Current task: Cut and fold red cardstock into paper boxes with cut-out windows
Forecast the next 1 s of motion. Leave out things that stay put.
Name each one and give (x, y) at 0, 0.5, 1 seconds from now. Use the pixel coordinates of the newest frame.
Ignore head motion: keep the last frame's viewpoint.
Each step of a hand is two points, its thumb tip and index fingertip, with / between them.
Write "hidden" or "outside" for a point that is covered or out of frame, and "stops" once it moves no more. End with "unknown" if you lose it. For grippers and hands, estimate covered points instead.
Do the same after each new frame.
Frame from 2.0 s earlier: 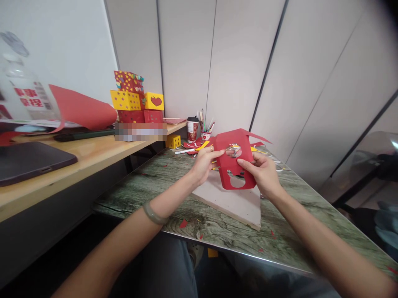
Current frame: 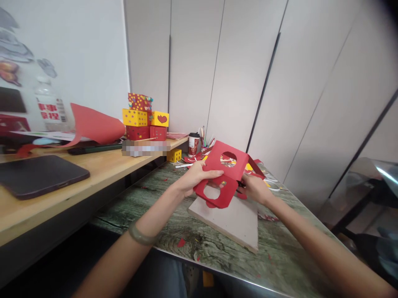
red cardstock box template with cut-out windows: (224, 172) (238, 201) (247, 219)
black-handled scissors: (241, 187) outside (306, 263)
left hand: (224, 173)/(227, 171) (231, 198)/(238, 191) (246, 252)/(250, 242)
right hand: (236, 183)/(233, 179) outside/(255, 269) (273, 233)/(278, 218)

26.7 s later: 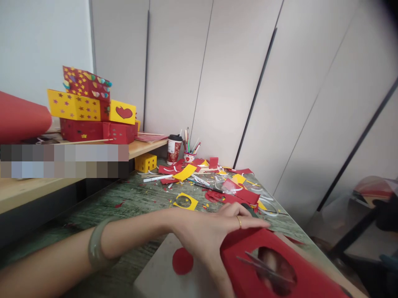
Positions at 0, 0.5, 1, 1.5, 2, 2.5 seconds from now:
red cardstock box template with cut-out windows: (274, 267) (277, 264) (269, 228) (240, 216) (239, 223) (239, 220)
black-handled scissors: hidden hidden (310, 252) (271, 249) (269, 252) (267, 254)
left hand: outside/(276, 224) (266, 289)/(267, 214) (252, 229)/(257, 224) (234, 207)/(236, 195) (231, 217)/(224, 196) (232, 217)/(224, 195)

